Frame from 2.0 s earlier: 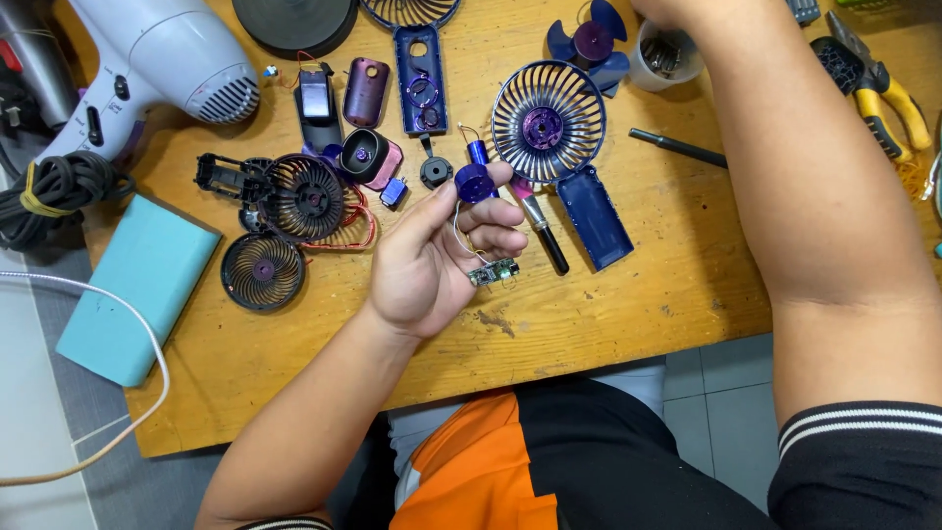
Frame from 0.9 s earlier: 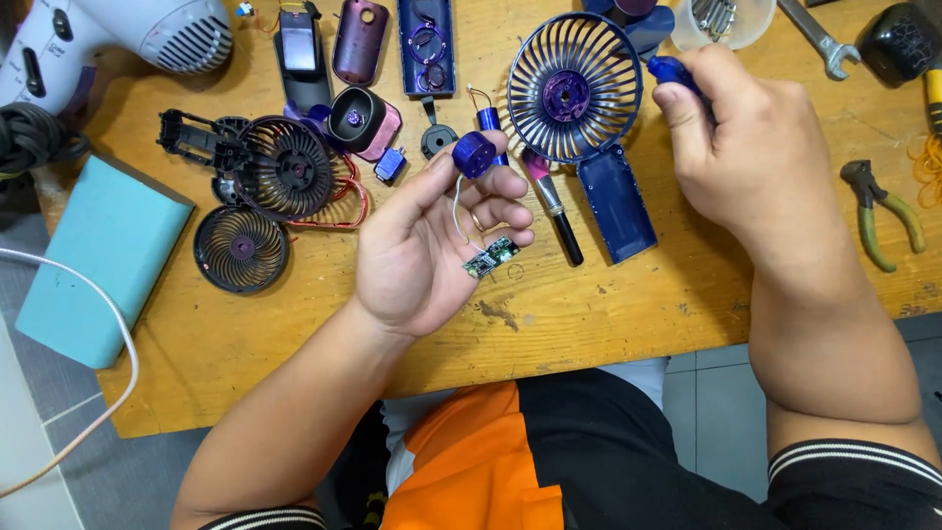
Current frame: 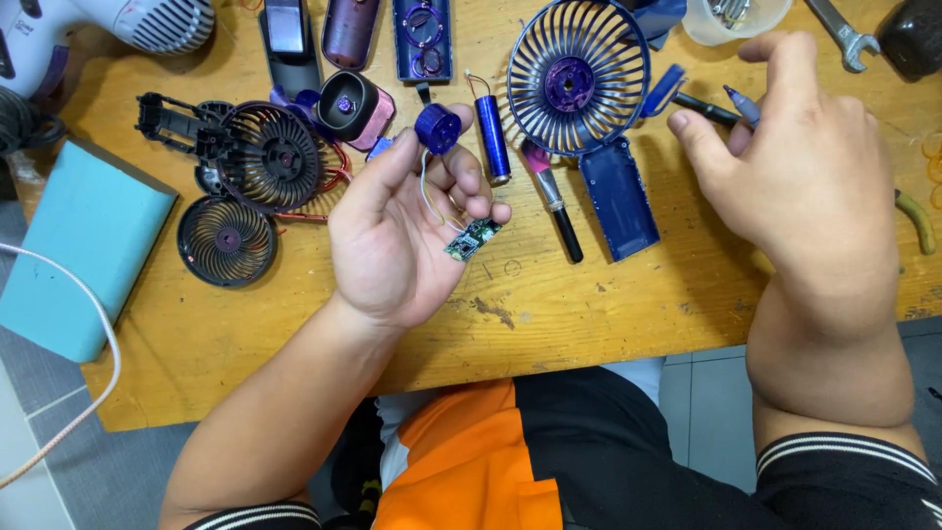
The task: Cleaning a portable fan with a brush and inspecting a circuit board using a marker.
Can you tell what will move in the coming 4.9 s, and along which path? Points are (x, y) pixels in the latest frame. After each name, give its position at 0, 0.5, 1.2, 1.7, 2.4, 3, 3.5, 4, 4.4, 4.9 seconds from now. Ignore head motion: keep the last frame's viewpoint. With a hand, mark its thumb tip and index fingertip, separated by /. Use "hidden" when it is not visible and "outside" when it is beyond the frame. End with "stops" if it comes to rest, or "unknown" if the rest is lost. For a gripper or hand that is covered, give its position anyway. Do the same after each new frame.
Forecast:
green circuit board wired to a blue motor: (471, 238) (464, 226) (532, 240) (585, 230) (567, 227) (557, 227) (555, 225) (557, 223) (557, 224) (518, 176)
blue marker pen: (748, 110) (609, 247) (620, 213) (657, 187) (655, 207) (636, 235) (638, 233) (634, 230) (640, 233) (656, 143)
left hand: (404, 140)/(468, 121) (373, 140)/(431, 119) (447, 177)/(488, 143) (494, 198)/(522, 170) (554, 240)/(553, 251) (542, 235)/(535, 253) (540, 234)/(536, 253) (544, 235)/(536, 255) (543, 234)/(537, 253) (507, 196)/(506, 215)
right hand: (686, 117)/(753, 56) (545, 264)/(564, 162) (554, 235)/(572, 143) (598, 212)/(631, 153) (588, 224)/(613, 159) (559, 263)/(588, 199) (564, 256)/(599, 185) (565, 247)/(597, 195) (567, 255)/(607, 188) (631, 171)/(669, 164)

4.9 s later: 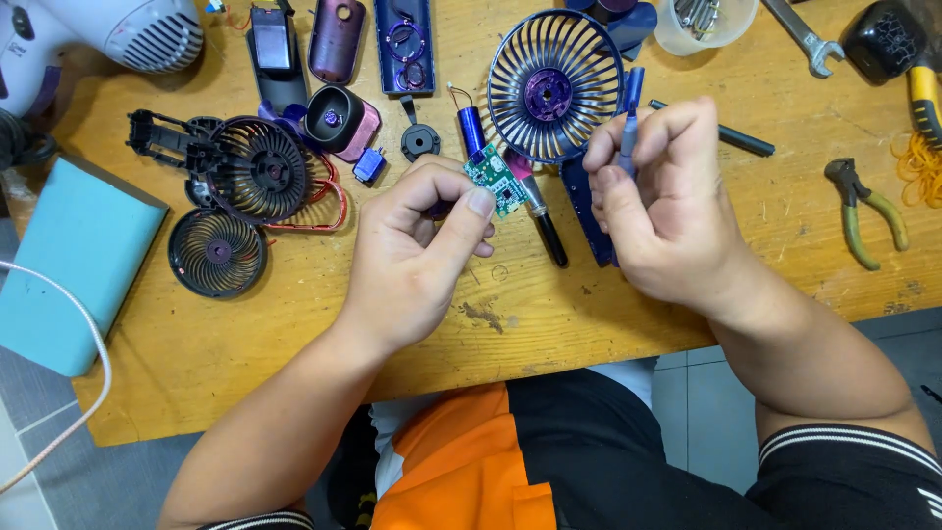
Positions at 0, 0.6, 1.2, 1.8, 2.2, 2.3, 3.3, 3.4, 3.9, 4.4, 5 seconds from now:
green circuit board wired to a blue motor: (496, 181) (497, 178) (517, 202) (520, 221) (522, 227) stops
blue marker pen: (627, 147) (721, 166) (710, 268) (700, 269) (698, 272) (696, 274) (696, 288) (694, 286) (697, 288) (696, 286) (687, 288)
left hand: (486, 200)/(487, 219) (488, 194)/(488, 216) (503, 216)/(497, 232) (510, 234)/(506, 249) (511, 237)/(505, 253) stops
right hand: (606, 174)/(639, 166) (642, 167)/(604, 102) (634, 276)/(564, 213) (580, 260)/(585, 240) (577, 263)/(585, 246) (576, 263)/(584, 246) (576, 274)/(582, 255) (575, 271)/(581, 253) (575, 274)/(584, 254) (576, 272)/(585, 255) (569, 278)/(577, 256)

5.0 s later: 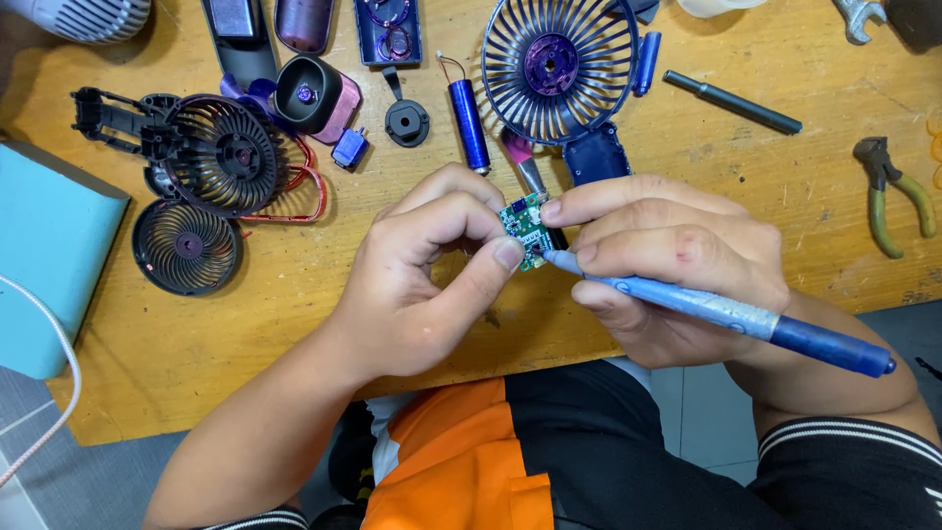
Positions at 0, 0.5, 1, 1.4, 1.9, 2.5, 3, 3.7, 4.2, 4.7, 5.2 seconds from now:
green circuit board wired to a blue motor: (525, 233) (526, 235) (527, 234) (530, 235) (535, 245) (550, 265) (573, 216) (558, 223) (546, 228) (528, 249) (509, 244)
blue marker pen: (717, 309) (721, 310) (727, 309) (740, 310) (719, 217) (672, 218) (715, 167) (714, 204) (703, 226) (745, 249) (757, 293)
left hand: (514, 245)/(511, 259) (516, 246)/(510, 262) (516, 246)/(509, 263) (518, 247)/(511, 263) (523, 254)/(509, 273) (531, 264)/(526, 265) (507, 224)/(521, 160) (557, 278)/(548, 220) (531, 260)/(517, 201) (501, 272)/(522, 217) (484, 246)/(536, 197)
right hand: (578, 293)/(586, 264) (585, 289)/(594, 264) (585, 287)/(596, 266) (591, 287)/(598, 263) (624, 212)/(629, 164) (570, 232)/(576, 184) (602, 176)/(625, 125) (604, 196)/(641, 151) (592, 226)/(633, 178) (652, 243)/(688, 191) (671, 275)/(652, 208)

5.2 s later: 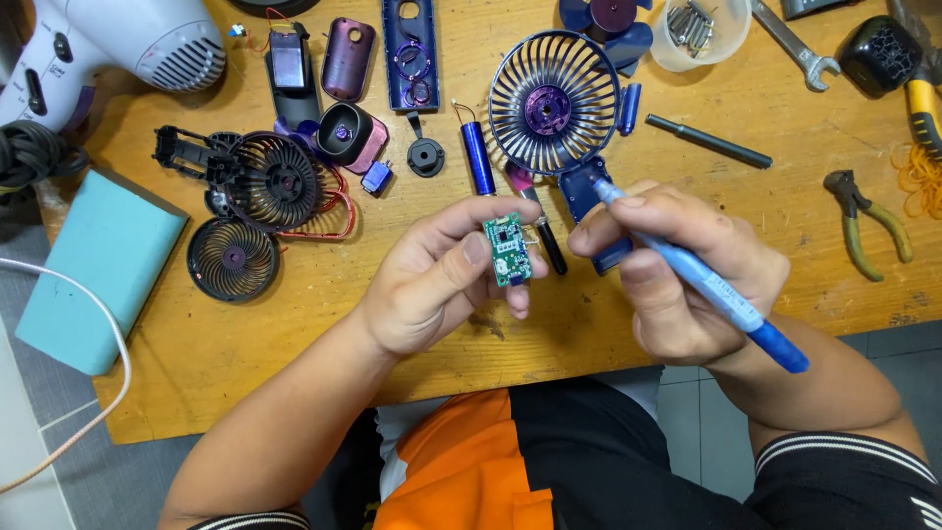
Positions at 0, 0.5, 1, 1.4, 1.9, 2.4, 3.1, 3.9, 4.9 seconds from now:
green circuit board wired to a blue motor: (508, 250) (518, 252) (523, 257) stops
blue marker pen: (702, 277) (702, 285) (693, 294) (691, 296) (694, 298) (693, 300) (700, 304) stops
left hand: (486, 250)/(532, 213) (496, 251)/(540, 219) (500, 256)/(543, 224) stops
right hand: (634, 264)/(618, 213) (616, 283)/(611, 251) (601, 288)/(599, 257) (595, 288)/(589, 263) (595, 287)/(596, 260) (594, 290)/(597, 262) stops

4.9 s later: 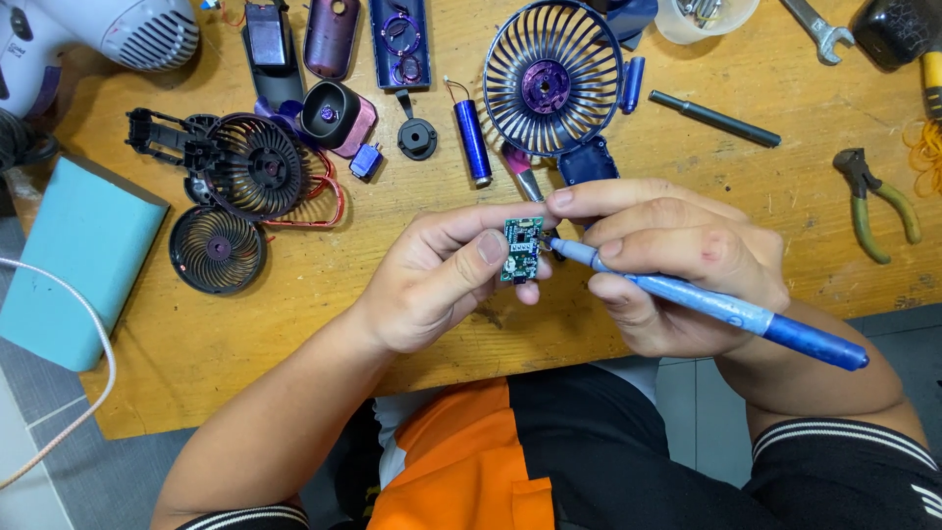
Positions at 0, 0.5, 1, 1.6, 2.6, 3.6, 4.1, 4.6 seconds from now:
blue marker pen: (706, 302) (708, 302) (705, 317) (684, 325) (686, 333) (695, 327) (714, 313) (698, 313)
right hand: (598, 281)/(604, 257) (598, 283)/(608, 255) (606, 309)/(612, 278) (584, 308)/(588, 281) (587, 315)/(590, 288) (594, 307)/(599, 283) (614, 294)/(619, 269) (594, 298)/(603, 270)

